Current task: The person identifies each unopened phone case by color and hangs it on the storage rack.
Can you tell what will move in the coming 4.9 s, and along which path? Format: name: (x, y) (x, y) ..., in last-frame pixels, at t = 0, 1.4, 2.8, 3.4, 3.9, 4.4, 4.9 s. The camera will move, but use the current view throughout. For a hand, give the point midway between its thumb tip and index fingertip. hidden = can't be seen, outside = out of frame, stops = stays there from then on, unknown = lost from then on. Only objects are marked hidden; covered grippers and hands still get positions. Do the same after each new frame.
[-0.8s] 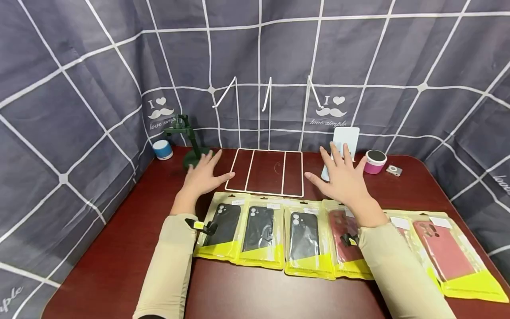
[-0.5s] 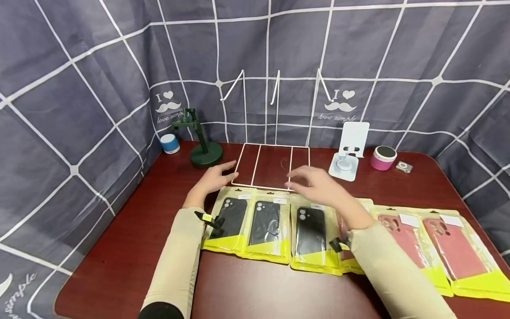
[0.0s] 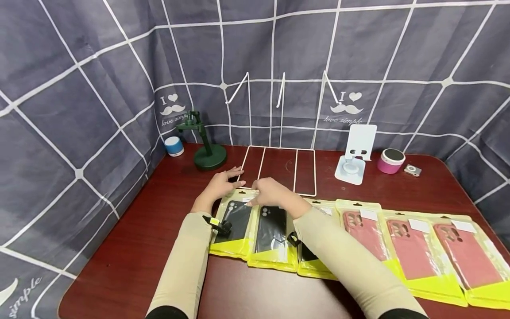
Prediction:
black phone case in yellow pouch: (235, 223) (281, 161) (277, 130) (278, 111) (279, 113) stops
right hand: (252, 199) (295, 140) (302, 110) (302, 95) (302, 101) (307, 113) (313, 135)

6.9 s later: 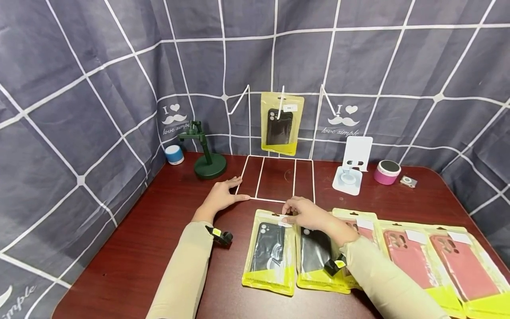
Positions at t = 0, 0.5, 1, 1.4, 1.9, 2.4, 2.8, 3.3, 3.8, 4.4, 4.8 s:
black phone case in yellow pouch: (270, 251) (271, 249) (270, 245) (271, 246) (270, 237) (271, 235) (272, 220) (278, 193) (280, 172) (278, 152) (279, 148)
right hand: (286, 218) (287, 217) (282, 209) (281, 210) (282, 200) (284, 198) (289, 190) (298, 168) (300, 143) (297, 122) (294, 119)

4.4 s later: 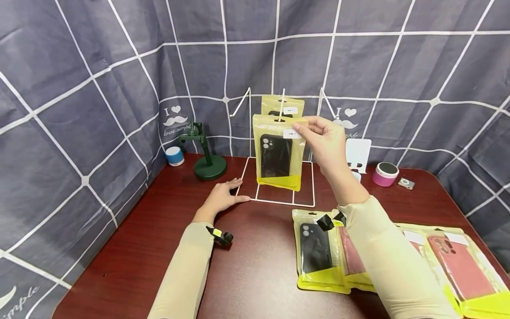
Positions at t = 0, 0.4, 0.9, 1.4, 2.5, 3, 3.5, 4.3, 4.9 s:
black phone case in yellow pouch: (279, 153) (277, 149) (276, 142) (277, 131) (278, 132) (285, 131) stops
right hand: (298, 125) (295, 121) (296, 115) (297, 108) (302, 115) (314, 135) (315, 178) (324, 218) (328, 218)

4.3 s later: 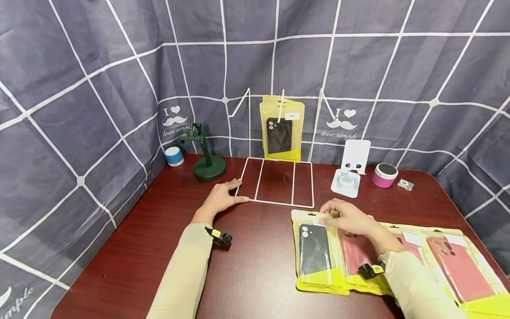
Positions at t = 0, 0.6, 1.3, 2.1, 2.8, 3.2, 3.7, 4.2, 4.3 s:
black phone case in yellow pouch: (318, 251) (317, 249) (314, 239) (312, 222) (310, 210) (307, 199) (293, 179) (277, 162) (277, 159)
right hand: (323, 219) (327, 219) (326, 206) (331, 191) (332, 183) (331, 173) (320, 152) (301, 133) (300, 130)

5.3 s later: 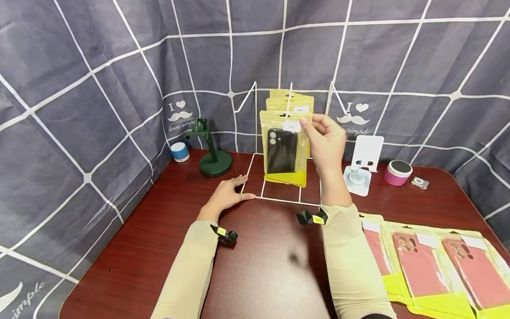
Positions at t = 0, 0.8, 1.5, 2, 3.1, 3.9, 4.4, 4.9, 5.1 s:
black phone case in yellow pouch: (284, 149) (289, 140) stops
right hand: (305, 118) (312, 113) (310, 113) (310, 115) (322, 145) (380, 214) (383, 217) (383, 211) (383, 211)

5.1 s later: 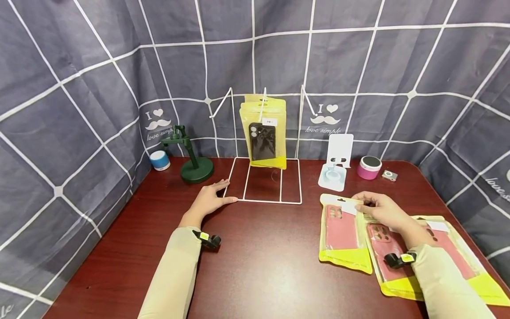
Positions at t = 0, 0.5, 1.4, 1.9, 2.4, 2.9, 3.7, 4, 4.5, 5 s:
pink phone case in yellow pouch: (344, 232) (347, 228) (343, 220) (342, 210) (336, 192) (316, 161) (309, 141) (306, 133) (301, 127) (298, 128)
right hand: (356, 205) (360, 198) (363, 188) (371, 177) (364, 163) (346, 128) (337, 112) (335, 109) stops

